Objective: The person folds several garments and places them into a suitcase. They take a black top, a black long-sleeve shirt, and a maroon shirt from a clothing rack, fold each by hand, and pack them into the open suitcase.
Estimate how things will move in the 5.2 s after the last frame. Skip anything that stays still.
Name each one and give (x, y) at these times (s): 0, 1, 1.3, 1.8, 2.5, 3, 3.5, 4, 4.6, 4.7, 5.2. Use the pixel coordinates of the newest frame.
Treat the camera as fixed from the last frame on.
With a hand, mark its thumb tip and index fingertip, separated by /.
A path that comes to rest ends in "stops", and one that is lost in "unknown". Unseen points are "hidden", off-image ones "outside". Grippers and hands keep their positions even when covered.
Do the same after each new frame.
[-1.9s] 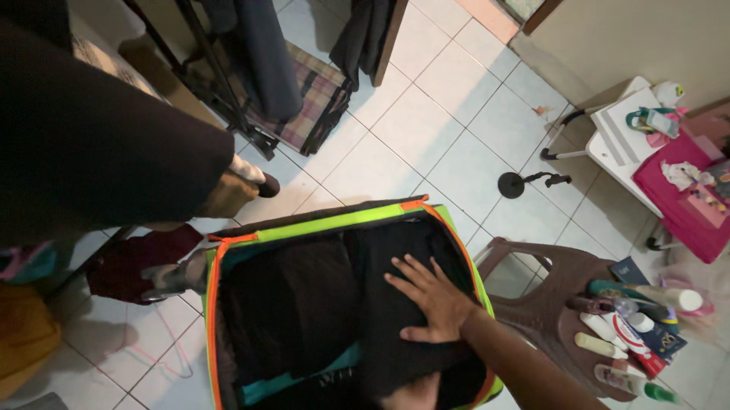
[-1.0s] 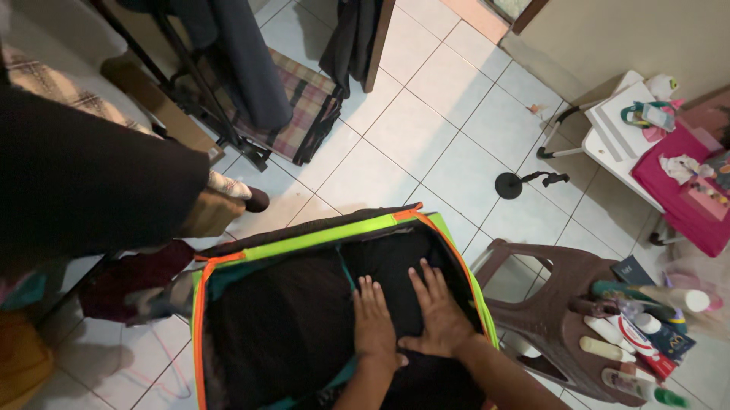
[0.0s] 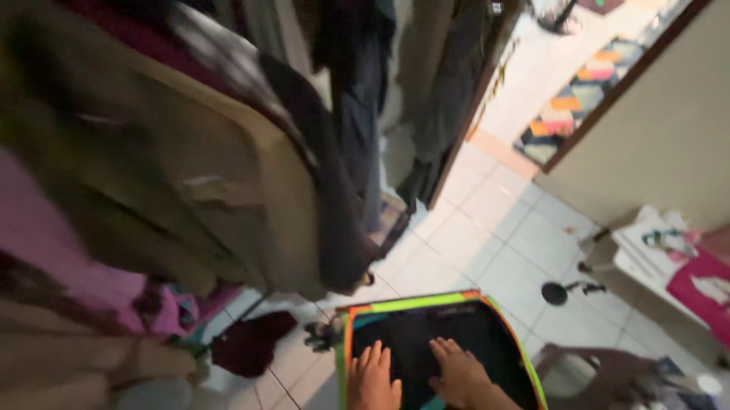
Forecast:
olive shirt on a hanger: (171, 194) (190, 199) (180, 219) (36, 308) outside outside outside stops
maroon shirt: (171, 48) (171, 48) (171, 48) (171, 48) (171, 48) (195, 195) (125, 246) (159, 257) (238, 231) (249, 243) (220, 278)
left hand: (398, 384)/(384, 347) (120, 80)/(120, 89) (113, 108)/(147, 170) outside outside outside outside outside outside outside outside
right hand: (433, 382)/(435, 341) (202, 169)/(199, 83) (155, 172)/(145, 145) outside outside (134, 109)/(133, 30) outside outside (110, 43)/(110, 59) (166, 64)/(164, 81) (61, 7)/(84, 18)

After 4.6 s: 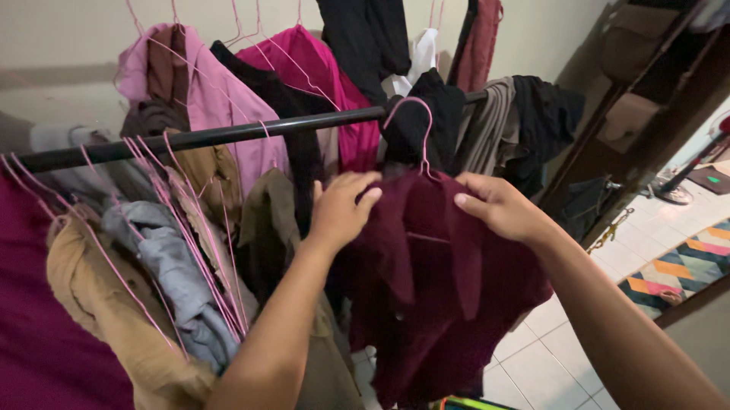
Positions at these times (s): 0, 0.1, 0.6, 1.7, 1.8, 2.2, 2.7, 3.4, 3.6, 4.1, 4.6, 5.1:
maroon shirt: (439, 279) (442, 289) (437, 307) (424, 324) (409, 339) (393, 354) (384, 356) (381, 324) (395, 338) (452, 382) (556, 394) outside
pink wire hanger: (427, 199) (435, 210) (447, 224) (508, 202) (505, 196) (435, 204) (388, 197) (372, 198) stops
left hand: (373, 192)/(372, 176) (380, 196)/(381, 192) (393, 207)/(392, 210) (364, 237)/(369, 237) (373, 247)/(378, 248) (387, 275)/(393, 277) (374, 267)/(382, 275) (388, 255)/(394, 267) (417, 271)/(419, 286) (479, 258)/(467, 281) (549, 313)/(501, 270) (652, 258)/(617, 243)
right hand: (456, 199)/(446, 200) (463, 206)/(453, 209) (453, 188)/(447, 187) (570, 174)/(558, 182) (563, 154)/(553, 161) (417, 143)/(418, 148) (372, 144)/(372, 145) (416, 205)/(406, 206) (453, 316)/(425, 292) (491, 370)/(488, 354) (728, 332)/outside outside

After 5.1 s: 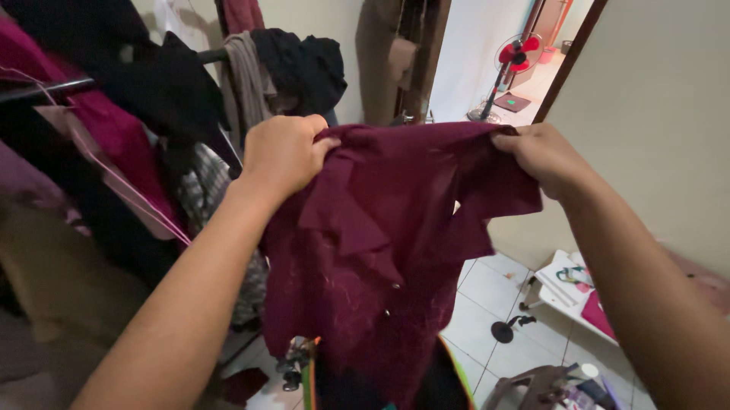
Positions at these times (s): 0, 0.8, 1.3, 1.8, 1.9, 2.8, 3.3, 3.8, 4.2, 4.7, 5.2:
maroon shirt: (376, 245) (413, 252) (391, 255) (373, 254) (374, 250) (384, 224) (375, 235) (386, 255) (377, 256) (383, 256) (391, 256)
left hand: (337, 144)/(319, 141) (378, 167)/(355, 158) (332, 177)/(331, 154) (326, 164)/(335, 160) (339, 168)/(344, 156) (341, 111)/(326, 107) (325, 130)/(346, 129) (388, 139)/(408, 131) (385, 137)/(399, 137) (359, 205)/(371, 177) (411, 199)/(395, 125)
right hand: (495, 140)/(490, 150) (500, 145)/(489, 152) (485, 154)/(476, 152) (467, 178)/(456, 171) (457, 188)/(453, 174) (460, 129)/(471, 124) (483, 132)/(473, 131) (429, 160)/(427, 154) (423, 166)/(405, 166) (433, 170)/(409, 167) (418, 168)/(407, 170)

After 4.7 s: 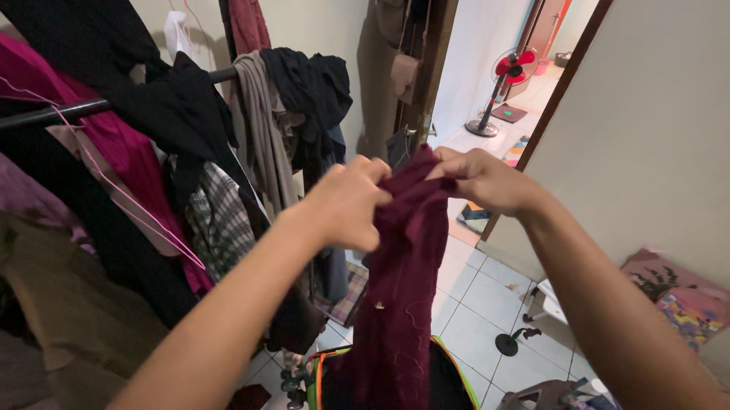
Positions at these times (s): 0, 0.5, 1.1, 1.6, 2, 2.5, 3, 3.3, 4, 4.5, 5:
maroon shirt: (399, 285) (408, 285) (398, 269) (373, 236) (364, 236) (367, 238) (387, 246) (404, 208) (415, 251) (410, 260) (451, 257)
left hand: (373, 233)/(385, 204) (427, 225)/(408, 151) (403, 169)/(413, 160) (376, 111)/(385, 105) (358, 114)/(369, 109) (359, 115)/(370, 110) (340, 120)/(352, 105) (347, 86)/(353, 70) (428, 132)/(431, 124) (405, 273)/(351, 202) (375, 291)/(376, 281)
right hand: (447, 195)/(423, 193) (432, 194)/(421, 195) (423, 231)/(422, 216) (402, 307)/(407, 302) (386, 281)/(400, 274) (385, 248)/(386, 229) (458, 177)/(459, 169) (484, 141)/(491, 137) (489, 199)/(468, 161) (422, 175)/(415, 170) (484, 158)/(471, 148)

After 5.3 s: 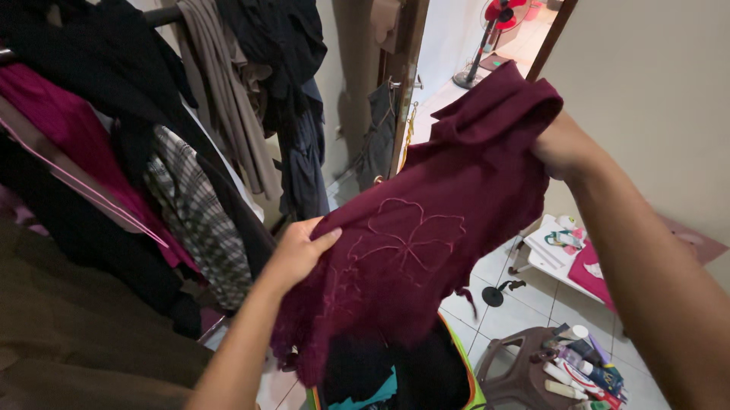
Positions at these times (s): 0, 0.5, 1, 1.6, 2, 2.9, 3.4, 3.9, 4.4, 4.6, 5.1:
maroon shirt: (422, 222) (420, 236) (420, 247) (391, 330) (368, 312) (361, 287) (344, 295) (372, 310) (374, 299) (378, 304) (368, 296)
left hand: (338, 235)/(345, 228) (395, 277)/(418, 290) (445, 313)/(466, 326) (388, 307)/(408, 313) (364, 291)/(382, 289) (349, 268)/(358, 254) (372, 302)/(378, 276) (387, 313)/(404, 286) (373, 255)/(380, 248) (390, 253)/(385, 237) (384, 238)/(375, 235)
right hand: (493, 121)/(481, 104) (441, 124)/(421, 125) (405, 129)/(388, 141) (444, 257)/(427, 286) (449, 291)/(414, 302) (451, 247)/(445, 246) (406, 242)/(396, 226) (392, 239)/(388, 246) (422, 234)/(397, 232) (398, 241)/(391, 238) (385, 259)/(391, 236)

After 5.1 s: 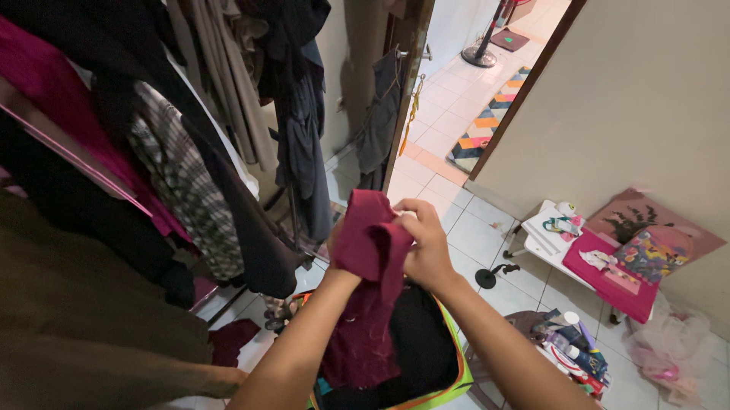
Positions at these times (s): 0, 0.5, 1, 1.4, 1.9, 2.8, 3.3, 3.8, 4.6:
maroon shirt: (367, 279) (374, 245) (373, 234) (438, 235) (407, 244) (387, 250) (378, 264) (367, 251) (366, 248)
left hand: (384, 220)/(374, 216) (280, 152)/(281, 156) (317, 160)/(297, 119) (375, 252)/(360, 223) (292, 163)/(299, 174) (308, 170)/(294, 171) (338, 205)/(331, 206) (285, 166)/(274, 172) (271, 142)/(271, 155)
right hand: (386, 242)/(393, 219) (476, 170)/(471, 161) (562, 90)/(544, 88) (540, 86)/(513, 78) (532, 144)/(517, 141) (507, 170)/(503, 177) (486, 186)/(493, 171) (509, 187)/(499, 171) (512, 183)/(494, 167)

